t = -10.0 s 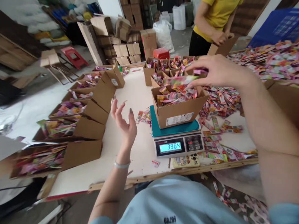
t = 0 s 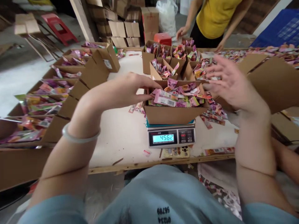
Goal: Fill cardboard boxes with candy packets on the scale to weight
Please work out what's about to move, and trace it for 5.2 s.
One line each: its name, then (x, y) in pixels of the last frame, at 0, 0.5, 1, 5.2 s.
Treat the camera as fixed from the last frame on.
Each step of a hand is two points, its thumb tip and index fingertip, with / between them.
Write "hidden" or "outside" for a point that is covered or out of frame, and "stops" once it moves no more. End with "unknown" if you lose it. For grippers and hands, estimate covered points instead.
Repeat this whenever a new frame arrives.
left hand: (152, 101)/(162, 93) (126, 92)/(132, 85) (133, 93)/(135, 87) (125, 120)/(133, 114)

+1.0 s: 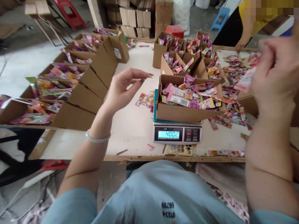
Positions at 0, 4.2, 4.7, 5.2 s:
open cardboard candy box: hidden (164, 103) (100, 97) (105, 92)
left hand: (146, 84)/(149, 77) (132, 112)/(139, 107) (99, 107)/(95, 105) (120, 113)/(92, 102)
right hand: (261, 46)/(252, 44) (162, 85)/(161, 90) (106, 89)/(113, 90) (294, 107)/(280, 109)

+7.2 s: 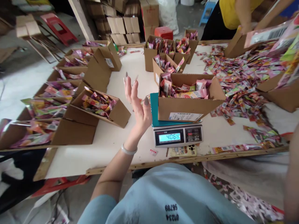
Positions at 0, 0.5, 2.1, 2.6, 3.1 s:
open cardboard candy box: (188, 98) (188, 98) (90, 130) (90, 125) (90, 125)
handful of colorful candy packets: (242, 67) (268, 67) hidden hidden hidden
left hand: (146, 103)/(136, 78) (142, 103)/(134, 83) (85, 144)/(81, 141) unknown

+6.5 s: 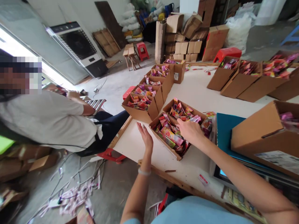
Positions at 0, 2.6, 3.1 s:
open cardboard candy box: (269, 138) hidden (161, 107)

